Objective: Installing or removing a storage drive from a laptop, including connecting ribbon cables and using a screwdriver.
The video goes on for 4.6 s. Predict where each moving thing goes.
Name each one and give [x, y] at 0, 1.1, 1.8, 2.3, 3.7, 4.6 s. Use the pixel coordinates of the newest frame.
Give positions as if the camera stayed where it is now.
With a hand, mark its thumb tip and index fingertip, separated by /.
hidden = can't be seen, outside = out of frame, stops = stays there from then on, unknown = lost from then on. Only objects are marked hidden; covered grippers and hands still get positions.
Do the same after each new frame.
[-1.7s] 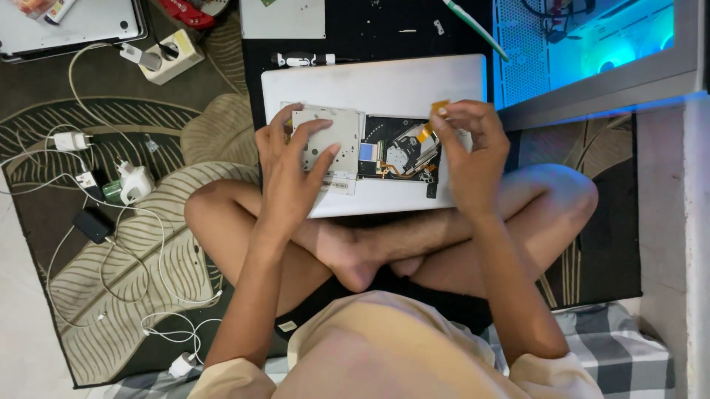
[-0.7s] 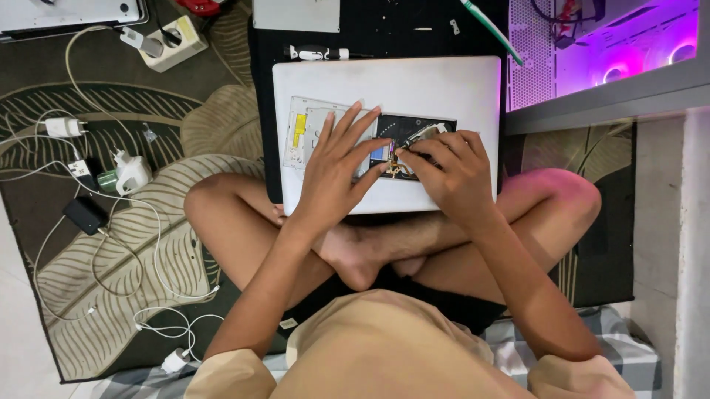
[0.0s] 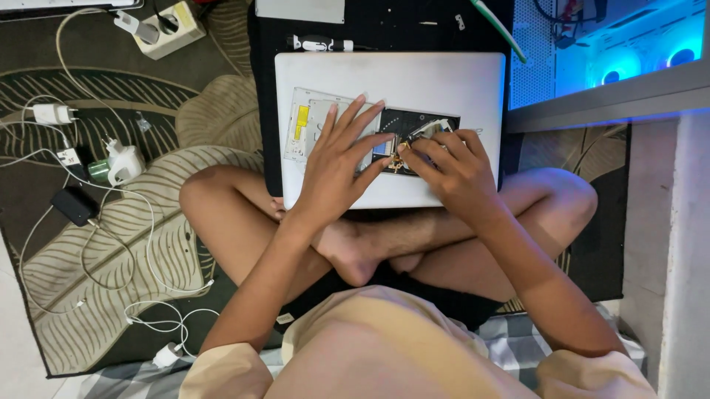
perforated silver metal cover plate: [319, 122] [319, 122] [319, 122] [319, 122] [353, 141] [413, 152]
left hand: [391, 160]/[395, 137] [389, 161]/[393, 141] [388, 163]/[393, 141] [387, 163]/[393, 141] [360, 184]/[338, 112] [407, 189]/[414, 112]
right hand: [405, 151]/[407, 153] [403, 149]/[401, 145] [402, 155]/[401, 138] [397, 153]/[393, 148] [516, 199]/[520, 189] [514, 193]/[515, 183]

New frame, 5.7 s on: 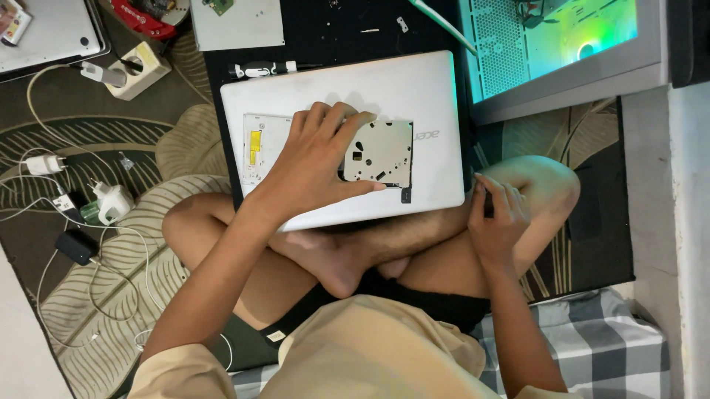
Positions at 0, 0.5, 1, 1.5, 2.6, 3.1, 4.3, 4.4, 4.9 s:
left hand: [378, 190]/[367, 117] [377, 187]/[373, 117] [376, 185]/[370, 115] [380, 184]/[373, 115] [377, 187]/[378, 121] [374, 184]/[374, 119] [373, 188]/[378, 125] stops
right hand: [479, 185]/[478, 175] [477, 186]/[477, 174] [475, 187]/[475, 175] [476, 186]/[475, 177] [397, 200]/[413, 175] [398, 200]/[417, 166] stops

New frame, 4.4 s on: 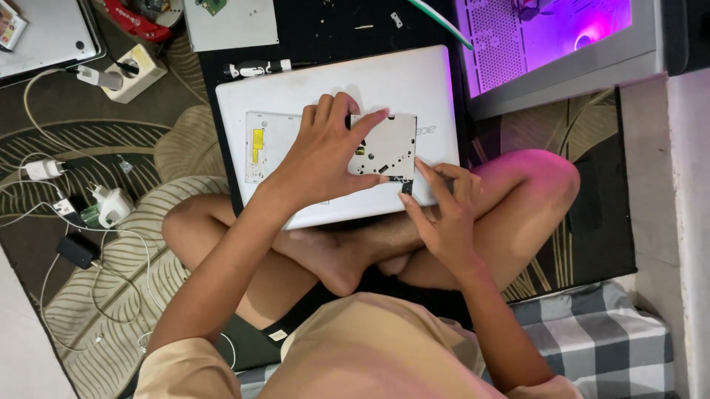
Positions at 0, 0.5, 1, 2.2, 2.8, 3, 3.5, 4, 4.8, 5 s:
slim optical drive with opened silver casing: [262, 147] [262, 147] [262, 147] [262, 147] [262, 147] [262, 147] [336, 148] [335, 146] [335, 156] [335, 157]
perforated silver metal cover plate: [382, 145] [383, 145] [385, 142] [382, 144] [383, 144] [385, 144] [380, 137] [379, 131] [374, 127] [376, 120]
left hand: [378, 182]/[381, 119] [379, 180]/[382, 119] [379, 181]/[383, 117] [349, 151]/[351, 113] [357, 151]/[354, 116] [364, 170]/[360, 116] [365, 170]/[352, 108] [313, 203]/[314, 122] [333, 203]/[305, 126] [347, 195]/[302, 124]
right hand: [398, 195]/[414, 159] [400, 195]/[415, 159] [403, 193]/[417, 159] [400, 193]/[410, 164] [402, 193]/[412, 164] [401, 194]/[418, 159] [400, 166]/[416, 147] [405, 156]/[414, 132] [412, 137]/[411, 108] [428, 130]/[425, 94]

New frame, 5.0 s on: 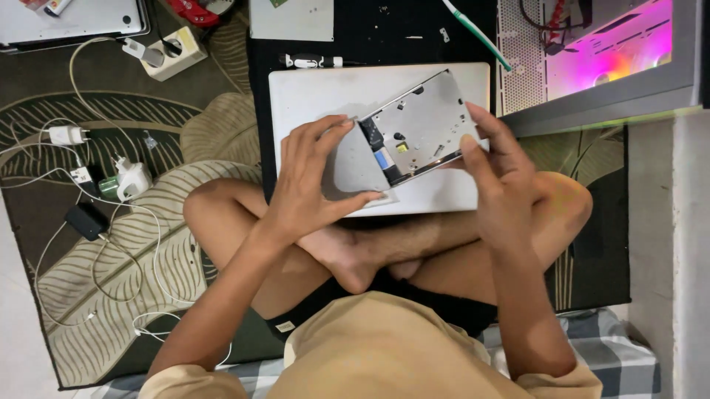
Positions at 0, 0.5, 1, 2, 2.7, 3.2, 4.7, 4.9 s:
slim optical drive with opened silver casing: [382, 155] [386, 169] [399, 173] [398, 232] [405, 234] [402, 244] [398, 253] [398, 256]
perforated silver metal cover plate: [419, 125] [425, 136] [422, 158] [425, 191] [424, 189] [427, 210] [419, 210] [419, 210]
left hand: [381, 195]/[352, 119] [407, 188]/[361, 117] [419, 192]/[376, 136] [408, 256]/[402, 212] [401, 241]/[398, 207] [405, 265]/[403, 218] [399, 264]/[396, 220] [399, 259]/[402, 221]
right hand: [470, 141]/[472, 106] [476, 158]/[472, 116] [481, 172]/[469, 138] [465, 175]/[454, 146] [458, 179]/[471, 136] [443, 203]/[450, 170] [404, 260]/[408, 174] [414, 255]/[401, 179]

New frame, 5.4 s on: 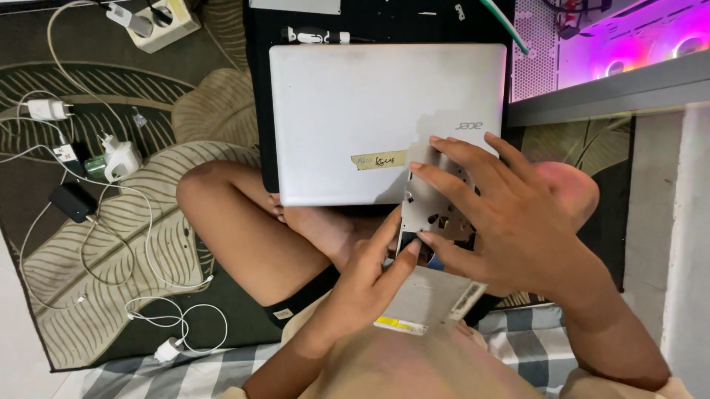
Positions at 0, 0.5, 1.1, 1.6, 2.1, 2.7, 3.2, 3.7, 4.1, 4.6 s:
slim optical drive with opened silver casing: [430, 266] [424, 276] [428, 283] [426, 282] [426, 264] [429, 264] [427, 266] [428, 279] [430, 278] [429, 267]
perforated silver metal cover plate: [439, 199] [438, 215] [443, 221] [444, 220] [437, 201] [443, 201] [438, 203] [442, 229] [435, 279] [433, 272]
left hand: [413, 251]/[417, 201] [408, 269]/[412, 211] [410, 283]/[419, 225] [414, 282]/[421, 225] [406, 260]/[412, 211] [410, 263]/[414, 207] [406, 261]/[412, 213] [398, 276]/[407, 228] [383, 303]/[390, 287] [384, 297]/[389, 272]
right hand: [431, 234]/[417, 166] [425, 265]/[435, 194] [428, 263]/[449, 208] [425, 263]/[448, 214] [416, 247]/[441, 191] [427, 249]/[449, 194] [417, 249]/[451, 195] [506, 217]/[515, 176] [495, 272]/[526, 248] [493, 258]/[520, 242]

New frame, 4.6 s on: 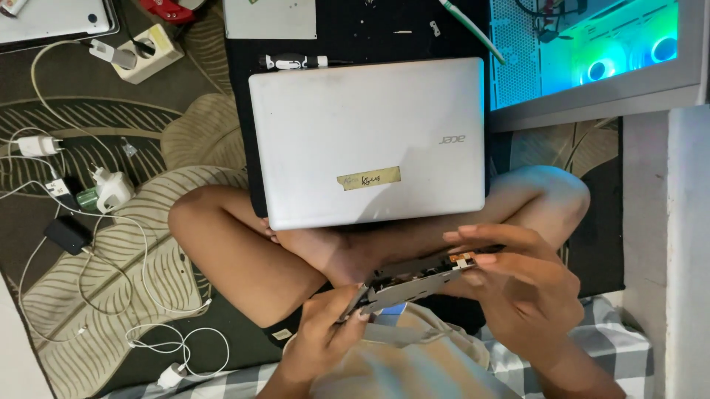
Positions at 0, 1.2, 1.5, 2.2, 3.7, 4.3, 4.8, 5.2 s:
slim optical drive with opened silver casing: [406, 286] [399, 269] [399, 277] [400, 286] [405, 295] [407, 298] [411, 313] [411, 319]
perforated silver metal cover plate: [410, 290] [406, 221] [409, 229] [415, 238] [422, 242] [425, 247] [433, 259] [435, 263]
left hand: [367, 316]/[370, 291] [378, 268]/[376, 229] [380, 278]/[377, 234] [381, 282]/[378, 238] outside/[406, 344] outside/[405, 353] [392, 312]/[391, 258] [391, 314]/[389, 260]
right hand: [466, 276]/[489, 260] [409, 274]/[423, 195] [408, 272]/[418, 218] [415, 277]/[431, 229] [412, 273]/[420, 224] [414, 283]/[433, 237] [424, 302]/[452, 248] [428, 308]/[458, 252]

